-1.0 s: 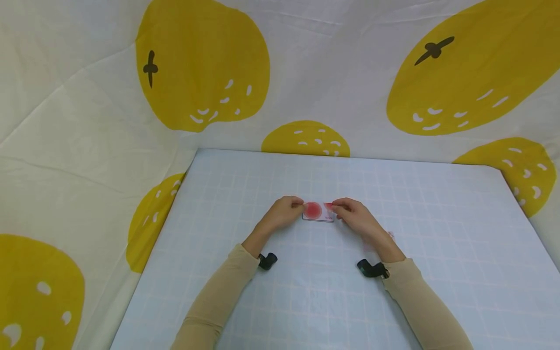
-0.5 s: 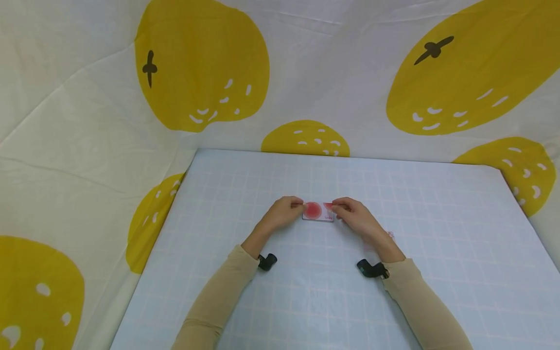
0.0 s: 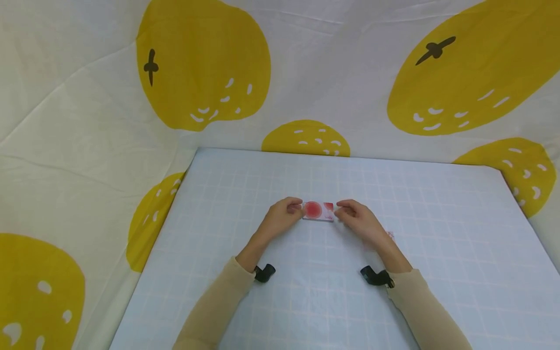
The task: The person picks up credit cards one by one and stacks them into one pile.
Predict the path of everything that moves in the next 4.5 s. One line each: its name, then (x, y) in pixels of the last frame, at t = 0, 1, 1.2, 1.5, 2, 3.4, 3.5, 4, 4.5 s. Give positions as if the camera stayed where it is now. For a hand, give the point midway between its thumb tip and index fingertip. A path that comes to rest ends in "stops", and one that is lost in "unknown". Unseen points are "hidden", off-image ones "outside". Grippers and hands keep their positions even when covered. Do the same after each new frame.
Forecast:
left hand: (303, 207) (345, 229) (358, 232) (369, 237) (369, 241) (369, 243) (369, 243) (369, 241) (370, 231)
right hand: (337, 210) (374, 220) (386, 221) (396, 225) (392, 236) (395, 239) (395, 237) (395, 234) (396, 227)

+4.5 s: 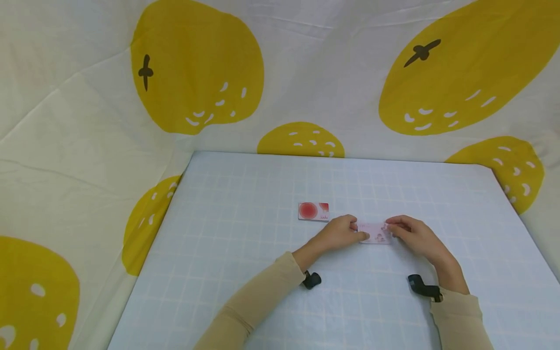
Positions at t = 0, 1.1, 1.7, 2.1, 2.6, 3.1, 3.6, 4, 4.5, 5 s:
pale pink floral credit card: (374, 232) (350, 217) (321, 208) (314, 207) stops
left hand: (364, 230) (340, 214) (309, 202) (301, 200) stops
right hand: (390, 226) (370, 210) (340, 201) (333, 200) (330, 202) stops

